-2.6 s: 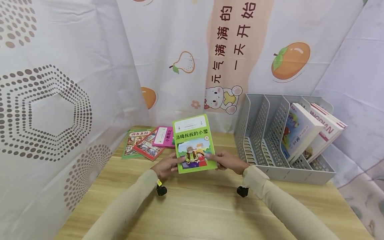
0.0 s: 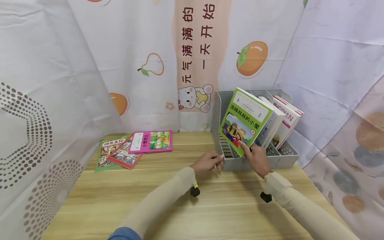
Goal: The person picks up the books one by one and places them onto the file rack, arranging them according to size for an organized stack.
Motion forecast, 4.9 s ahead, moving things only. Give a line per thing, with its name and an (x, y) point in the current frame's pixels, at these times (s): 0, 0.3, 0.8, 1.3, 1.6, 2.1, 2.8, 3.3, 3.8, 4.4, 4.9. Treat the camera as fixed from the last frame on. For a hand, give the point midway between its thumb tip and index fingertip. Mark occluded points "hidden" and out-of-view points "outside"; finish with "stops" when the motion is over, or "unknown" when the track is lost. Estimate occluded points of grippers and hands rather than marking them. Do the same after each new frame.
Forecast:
lime green storybook: (245, 122) (251, 122) (265, 121) (262, 123) (253, 126) (248, 129) (248, 127) stops
left hand: (227, 162) (229, 163) (229, 162) (229, 163) (229, 163) (229, 162) (229, 162) (227, 162) (206, 154) (174, 152) (145, 155)
right hand: (245, 148) (251, 149) (263, 147) (267, 149) (260, 147) (254, 141) (251, 142) (251, 144) (238, 142) (215, 142) (196, 149)

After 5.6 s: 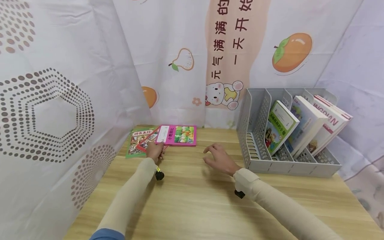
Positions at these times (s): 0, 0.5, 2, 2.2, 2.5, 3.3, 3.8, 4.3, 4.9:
pink storybook: (176, 135) (177, 136) (170, 138) (161, 142) (163, 142) (162, 141) (164, 141) (161, 141) (170, 140)
left hand: (165, 145) (166, 145) (156, 141) (141, 140) (147, 145) (152, 145) (161, 145) (152, 141) (159, 136)
right hand: (207, 157) (210, 160) (217, 166) (218, 165) (216, 166) (215, 165) (215, 164) (213, 164) (208, 159)

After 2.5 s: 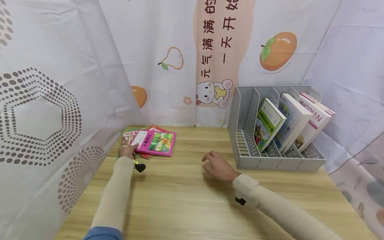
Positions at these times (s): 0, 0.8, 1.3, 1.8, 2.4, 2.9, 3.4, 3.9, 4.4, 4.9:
pink storybook: (154, 142) (153, 141) (155, 141) (152, 141) (161, 139) (177, 149) (184, 155) (191, 145) (200, 138) (212, 131)
left hand: (138, 145) (142, 145) (152, 145) (142, 141) (149, 136) (164, 141) (174, 146) (179, 146) (184, 148) (192, 148)
right hand: (207, 164) (206, 163) (205, 162) (203, 162) (199, 158) (195, 155) (196, 162) (202, 155) (211, 152) (221, 144)

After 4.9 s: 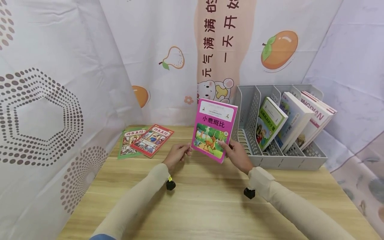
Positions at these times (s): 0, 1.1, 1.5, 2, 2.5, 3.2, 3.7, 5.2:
pink storybook: (214, 130) (249, 120) (262, 119) (282, 116) (295, 118) (271, 126) (268, 124) (266, 122)
left hand: (194, 148) (225, 152) (239, 155) (246, 157) (246, 158) (246, 158) (246, 158) (193, 144)
right hand: (223, 143) (253, 138) (265, 138) (282, 136) (294, 138) (275, 143) (270, 142) (227, 138)

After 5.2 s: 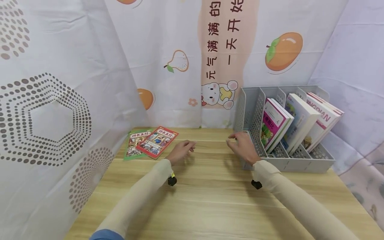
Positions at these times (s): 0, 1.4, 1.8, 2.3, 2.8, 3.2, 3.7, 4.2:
red picture book: (157, 142) (157, 142) (158, 142) (159, 143) (162, 143) (173, 136) (187, 139) (191, 143)
left hand: (198, 145) (142, 148) (144, 149) (147, 155) (152, 152) (160, 150) (174, 153) (178, 156)
right hand: (232, 139) (190, 163) (192, 164) (193, 167) (195, 166) (198, 160) (201, 151) (202, 156)

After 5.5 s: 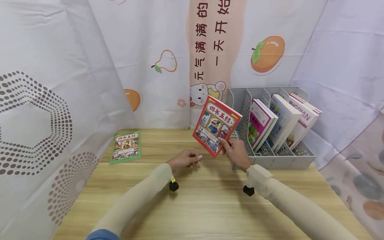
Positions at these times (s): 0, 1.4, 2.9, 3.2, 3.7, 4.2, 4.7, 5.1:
red picture book: (217, 127) (268, 119) (243, 124) stops
left hand: (205, 160) (241, 161) (240, 161) (235, 159) (211, 151) (178, 147) (142, 149) (124, 156)
right hand: (225, 146) (268, 141) (247, 140) (243, 141) (236, 140) (217, 140) (189, 157) (181, 167)

